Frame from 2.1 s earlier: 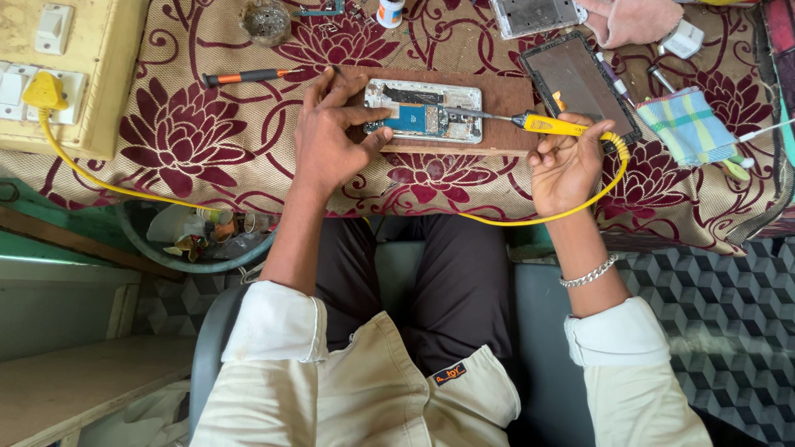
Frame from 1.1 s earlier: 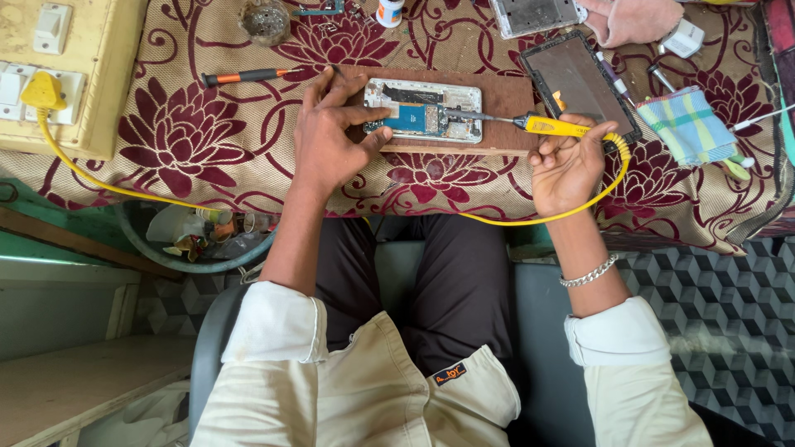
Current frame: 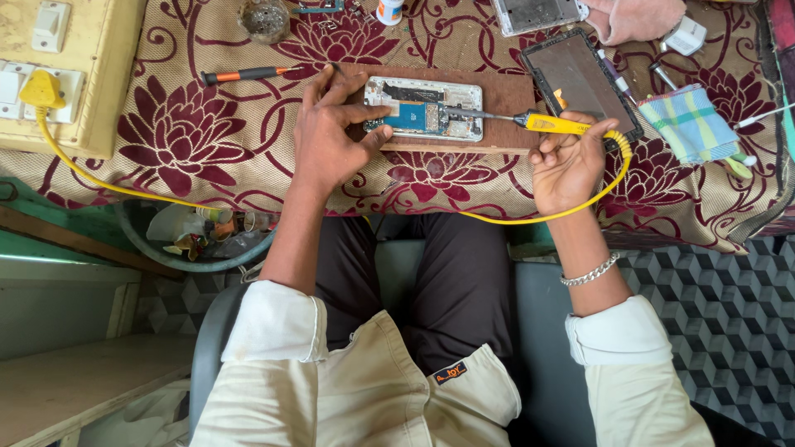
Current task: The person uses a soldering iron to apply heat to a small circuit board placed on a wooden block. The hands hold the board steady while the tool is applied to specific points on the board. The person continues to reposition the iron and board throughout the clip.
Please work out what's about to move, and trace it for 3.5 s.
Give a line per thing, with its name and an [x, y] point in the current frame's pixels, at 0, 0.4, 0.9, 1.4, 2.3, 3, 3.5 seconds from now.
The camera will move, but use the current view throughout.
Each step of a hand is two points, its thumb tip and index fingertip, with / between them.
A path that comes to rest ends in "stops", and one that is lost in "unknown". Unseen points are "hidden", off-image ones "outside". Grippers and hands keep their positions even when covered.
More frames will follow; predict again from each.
right hand: [617, 123]/[570, 118] [619, 124]/[572, 119] [611, 121]/[571, 122] [589, 124]/[570, 124] [584, 128]/[570, 124] [581, 129]/[567, 126] [590, 126]/[568, 126]

